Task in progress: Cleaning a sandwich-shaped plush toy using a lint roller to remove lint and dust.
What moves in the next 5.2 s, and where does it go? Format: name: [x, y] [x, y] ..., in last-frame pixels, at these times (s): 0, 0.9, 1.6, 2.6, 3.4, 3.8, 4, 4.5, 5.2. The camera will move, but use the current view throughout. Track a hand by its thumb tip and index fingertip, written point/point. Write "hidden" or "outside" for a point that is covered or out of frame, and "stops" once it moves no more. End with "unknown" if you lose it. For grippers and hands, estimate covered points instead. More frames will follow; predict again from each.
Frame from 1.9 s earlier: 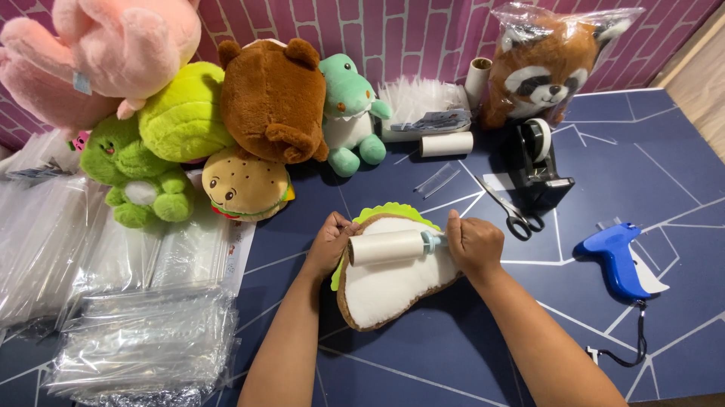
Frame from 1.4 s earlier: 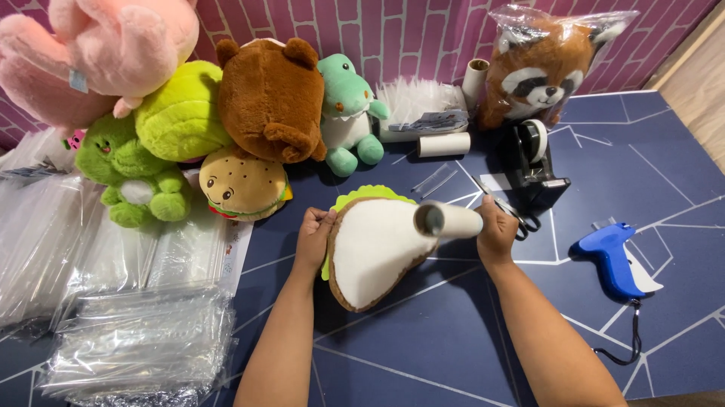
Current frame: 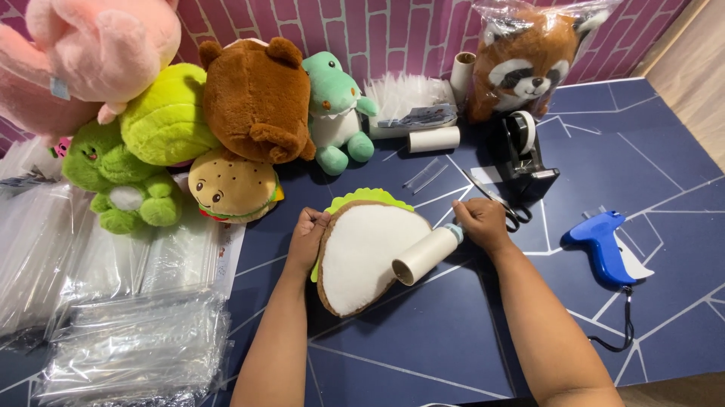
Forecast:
sandwich-shaped plush toy: [368, 251] [370, 258] [376, 262] [380, 262] [372, 257] [381, 260] [379, 253] stops
lint roller with light blue handle: [431, 254] [428, 262] [421, 266] [395, 220] [371, 295] [383, 223] [425, 224] [416, 205] [417, 249]
left hand: [323, 211]/[319, 218] [332, 216]/[327, 221] [336, 217]/[330, 222] [339, 216]/[334, 221] [336, 215]/[331, 220] [337, 216]/[335, 222] [333, 212]/[328, 217] stops
right hand: [453, 200]/[460, 223] [451, 205]/[463, 227] [470, 211]/[462, 239] [458, 200]/[459, 229] [424, 240]/[430, 254] [453, 203]/[452, 231] [482, 192]/[470, 216] [470, 192]/[472, 214] [457, 201]/[467, 226]

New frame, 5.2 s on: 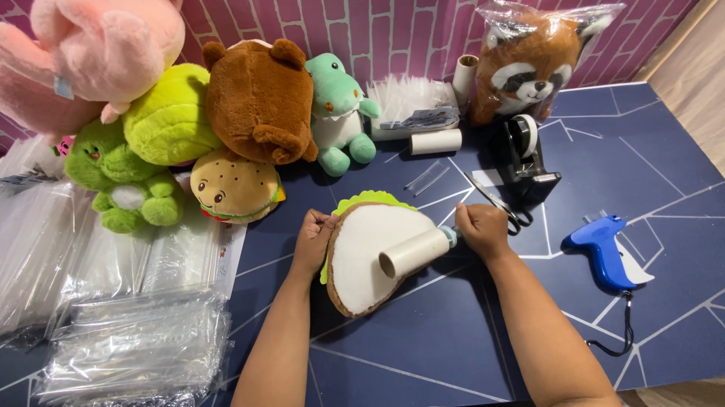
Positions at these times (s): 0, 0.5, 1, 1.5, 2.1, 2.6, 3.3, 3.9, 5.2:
sandwich-shaped plush toy: [377, 251] [380, 250] [376, 250] [383, 263] [383, 265] [373, 251] [365, 248] [369, 262] [373, 264]
lint roller with light blue handle: [418, 251] [414, 211] [438, 243] [424, 204] [406, 213] [440, 263] [432, 282] [431, 263] [433, 234]
left hand: [332, 214]/[327, 220] [333, 214]/[328, 220] [330, 213]/[326, 218] [343, 219]/[337, 223] [345, 220]/[339, 224] [326, 213]/[322, 218] [311, 210]/[310, 219] [330, 216]/[327, 222] [328, 216]/[325, 222]
right hand: [458, 204]/[468, 229] [466, 196]/[468, 223] [471, 198]/[470, 219] [478, 191]/[476, 217] [460, 197]/[465, 224] [472, 203]/[462, 230] [463, 211]/[453, 239] [460, 203]/[449, 231] [468, 198]/[454, 222]

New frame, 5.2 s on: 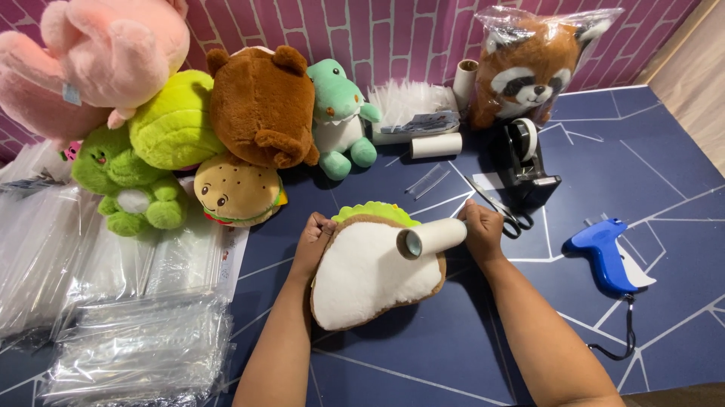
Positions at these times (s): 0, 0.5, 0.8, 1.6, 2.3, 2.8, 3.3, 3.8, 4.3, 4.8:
sandwich-shaped plush toy: [374, 267] [367, 253] [367, 257] [378, 286] [364, 252] [371, 272] [379, 273] [372, 268] [380, 277] [363, 231]
lint roller with light blue handle: [434, 237] [444, 262] [445, 264] [416, 247] [448, 247] [436, 249] [428, 219] [437, 254] [412, 221] [386, 288]
left hand: [330, 219]/[326, 225] [316, 215]/[315, 224] [317, 216]/[316, 224] [348, 229]/[344, 233] [312, 214]/[310, 223] [328, 222]/[325, 227] [340, 224]/[336, 228] [330, 219]/[327, 226] [346, 226]/[340, 229] [311, 210]/[310, 222]
right hand: [468, 201]/[455, 225] [467, 205]/[456, 232] [465, 204]/[457, 232] [448, 210]/[448, 235] [470, 201]/[460, 228] [465, 204]/[457, 230] [469, 198]/[456, 220] [465, 204]/[457, 231] [461, 203]/[452, 224] [428, 258]/[431, 259]

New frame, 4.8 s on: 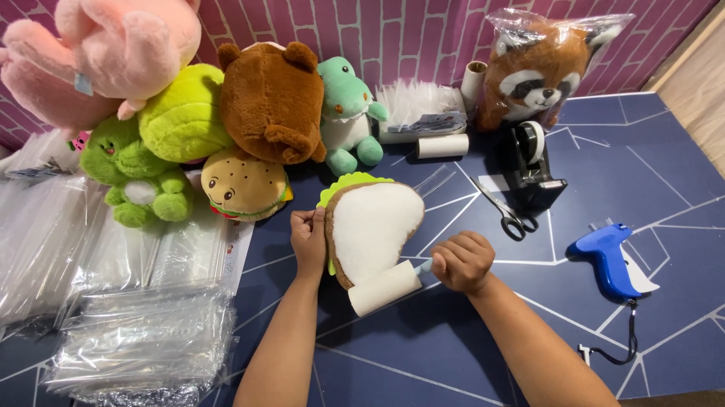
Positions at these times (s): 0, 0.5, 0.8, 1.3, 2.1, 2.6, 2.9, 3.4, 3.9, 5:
sandwich-shaped plush toy: [368, 230] [401, 258] [406, 263] [396, 256] [402, 270] [396, 265] [392, 266] [399, 270] [393, 271] [394, 279]
lint roller with light blue handle: [391, 286] [390, 262] [404, 229] [401, 285] [410, 216] [415, 293] [406, 270] [422, 207] [432, 274] [428, 238]
left hand: [318, 207]/[316, 219] [360, 224]/[353, 230] [365, 230]/[360, 235] [349, 217]/[345, 230] [359, 225]/[353, 237] [357, 222]/[350, 235] [357, 222]/[349, 234] [363, 227]/[357, 236] stops
right hand: [434, 257]/[436, 259] [438, 250]/[447, 249] [460, 220]/[469, 229] [469, 253]/[469, 262] [479, 205]/[479, 233] [472, 243]/[465, 265] [454, 225]/[460, 255] [471, 200]/[463, 224] [467, 215]/[473, 243] [463, 201]/[459, 225]

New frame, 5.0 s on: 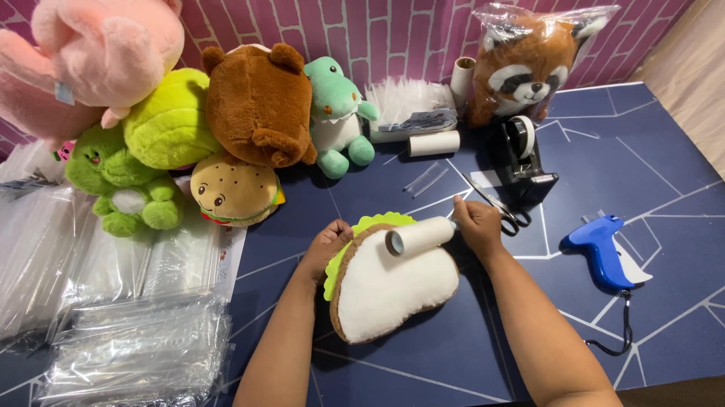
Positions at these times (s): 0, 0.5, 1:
lint roller with light blue handle: [423, 236] [435, 237] [438, 265]
right hand: [455, 198]/[453, 222] [471, 195]/[455, 218] [460, 209]/[452, 235]

